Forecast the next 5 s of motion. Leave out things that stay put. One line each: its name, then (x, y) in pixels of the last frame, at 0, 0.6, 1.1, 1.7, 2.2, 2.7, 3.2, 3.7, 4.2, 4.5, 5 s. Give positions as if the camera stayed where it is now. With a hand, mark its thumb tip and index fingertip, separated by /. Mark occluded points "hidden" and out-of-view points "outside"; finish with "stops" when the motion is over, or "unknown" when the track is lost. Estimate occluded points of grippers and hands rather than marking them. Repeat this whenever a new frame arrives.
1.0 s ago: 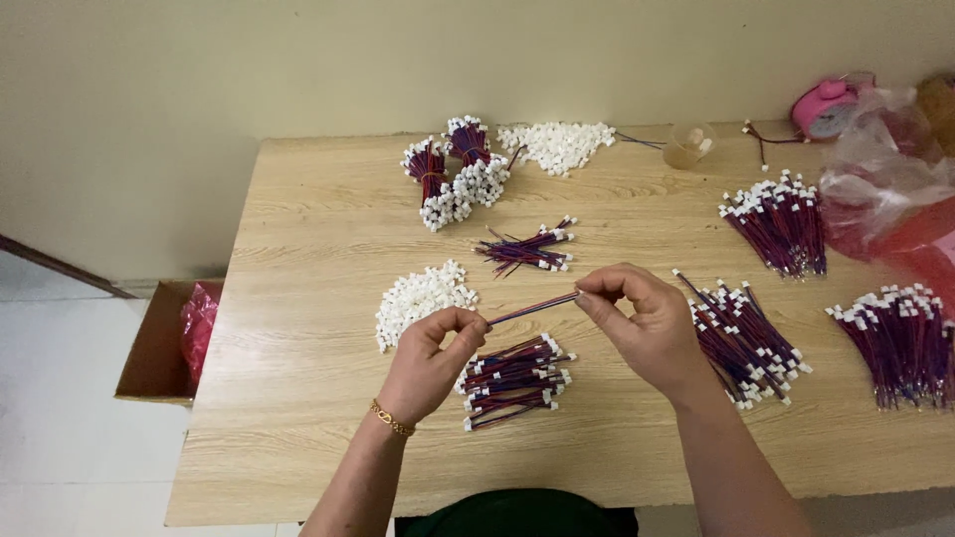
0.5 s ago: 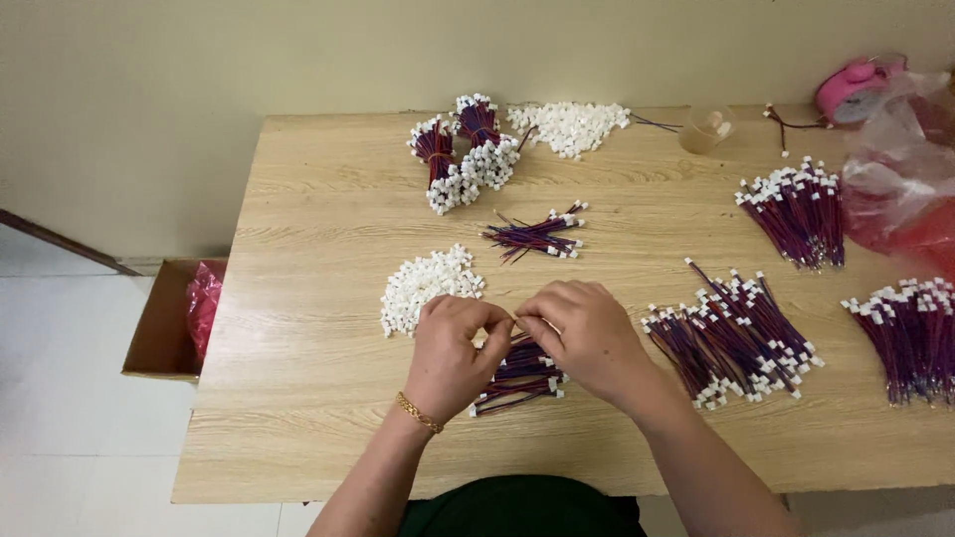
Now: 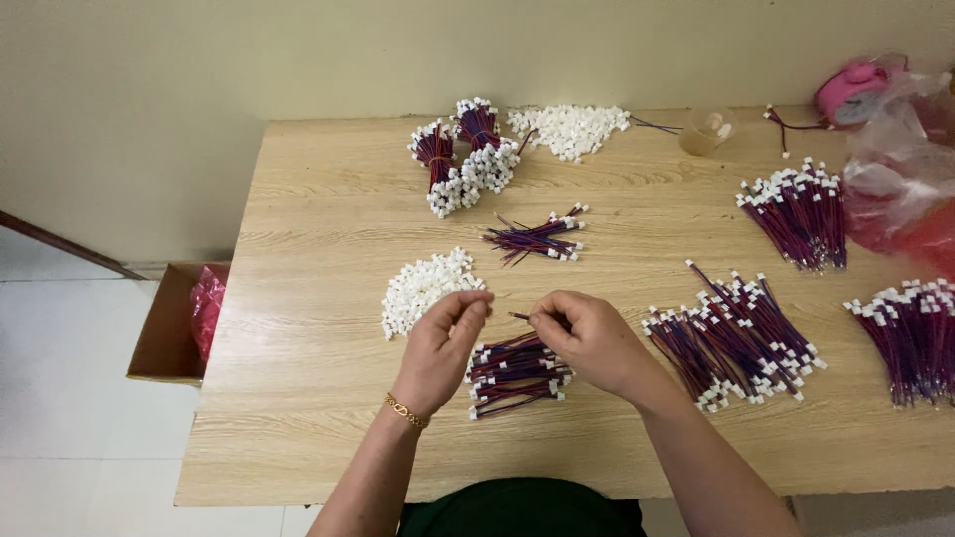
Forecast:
red and blue wire pair with white plug: (531, 318) (522, 321) (515, 319) (528, 315) (530, 310) (538, 309) (519, 337) stops
left hand: (481, 307)/(494, 298) (505, 322)/(508, 324) (500, 322)/(500, 323) (473, 294)/(468, 282) (479, 288)/(478, 288) (479, 293)/(481, 290) (484, 323)/(490, 323) (488, 331)/(496, 324) stops
right hand: (535, 322)/(535, 326) (529, 321)/(530, 329) (526, 319)/(514, 315) (528, 320)/(530, 326) (530, 312)/(530, 315) (539, 311)/(539, 317) (522, 340)/(525, 343) (518, 343)/(522, 353) stops

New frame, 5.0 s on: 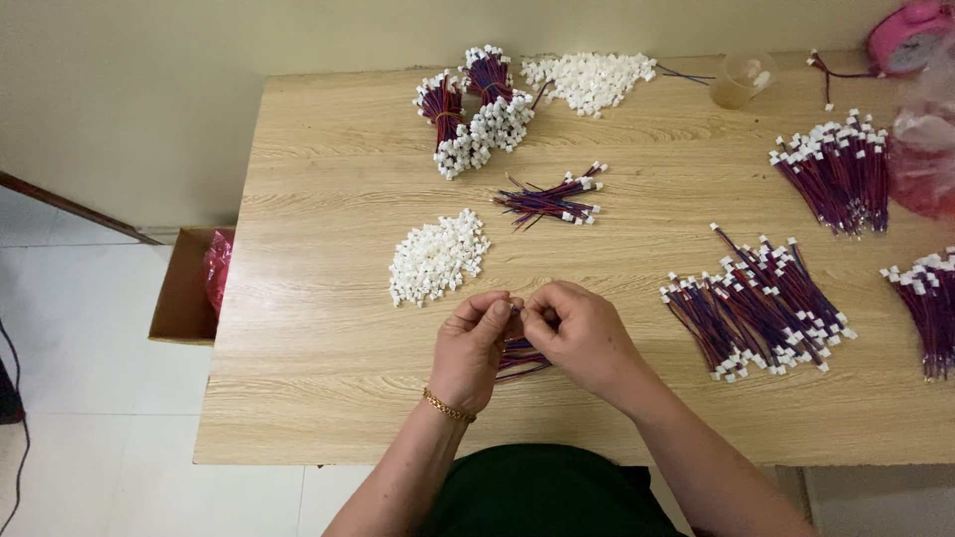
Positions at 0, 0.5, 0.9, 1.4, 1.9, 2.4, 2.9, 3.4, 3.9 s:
red and blue wire pair with white plug: (525, 310) (522, 307) (512, 310) (518, 304) (520, 302) (508, 301) hidden hidden hidden
left hand: (503, 304)/(507, 296) (508, 302)/(509, 295) (494, 296)/(494, 290) (495, 294)/(496, 289) (500, 297)/(500, 291) (498, 297)/(495, 294) (504, 263)/(494, 259) (521, 258)/(512, 258) (100, 361)/(78, 343)
right hand: (526, 312)/(532, 316) (525, 314)/(531, 319) (515, 310)/(509, 304) (520, 306)/(529, 313) (524, 304)/(533, 313) (511, 309)/(520, 311) (525, 298)/(530, 289) (562, 224)/(569, 203) (559, 216)/(565, 205)

